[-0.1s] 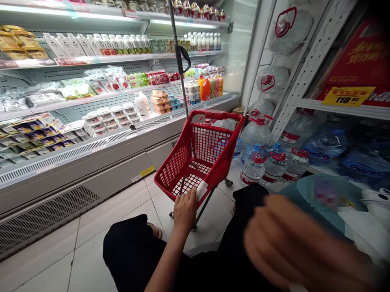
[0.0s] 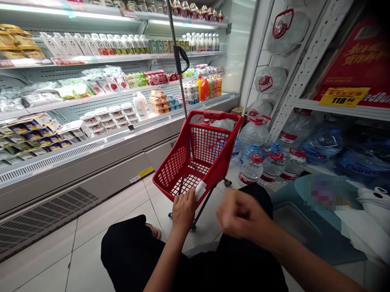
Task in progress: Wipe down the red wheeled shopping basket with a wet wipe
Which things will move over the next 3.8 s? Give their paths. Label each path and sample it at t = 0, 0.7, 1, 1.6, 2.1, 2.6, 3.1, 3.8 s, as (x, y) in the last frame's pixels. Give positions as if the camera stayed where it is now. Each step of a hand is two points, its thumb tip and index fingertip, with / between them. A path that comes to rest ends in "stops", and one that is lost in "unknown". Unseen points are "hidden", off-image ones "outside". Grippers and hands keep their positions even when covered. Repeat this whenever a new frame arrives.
white wet wipe: (200, 190) (195, 182) (197, 181) (192, 185) (186, 195) (186, 195) (186, 195) (186, 184)
red wheeled shopping basket: (198, 161) (197, 153) (195, 152) (192, 155) (190, 162) (190, 162) (190, 162) (195, 160)
left hand: (193, 198)/(195, 190) (189, 187)/(190, 181) (192, 186)/(191, 179) (189, 188)/(190, 184) (188, 191)/(184, 180) (148, 183)/(167, 204) (149, 178)/(173, 200) (174, 191)/(177, 192)
right hand: (217, 218)/(212, 224) (193, 189)/(189, 175) (195, 187)/(190, 172) (194, 186)/(188, 174) (204, 171)/(197, 168) (214, 163)/(209, 195) (204, 160)/(198, 192) (197, 192)/(183, 191)

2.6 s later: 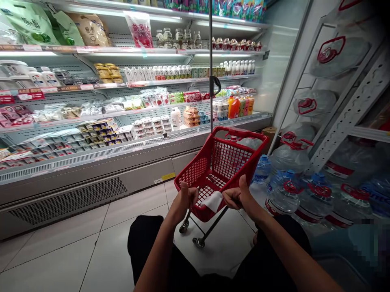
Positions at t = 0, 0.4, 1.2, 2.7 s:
white wet wipe: (213, 201) (213, 201) (211, 192) (229, 178)
left hand: (183, 181)/(193, 204) (185, 177)/(200, 202) (197, 197)/(200, 199) (213, 206)/(206, 204)
right hand: (243, 177)/(235, 207) (235, 172)/(225, 201) (220, 203)/(207, 199) (231, 189)/(221, 178)

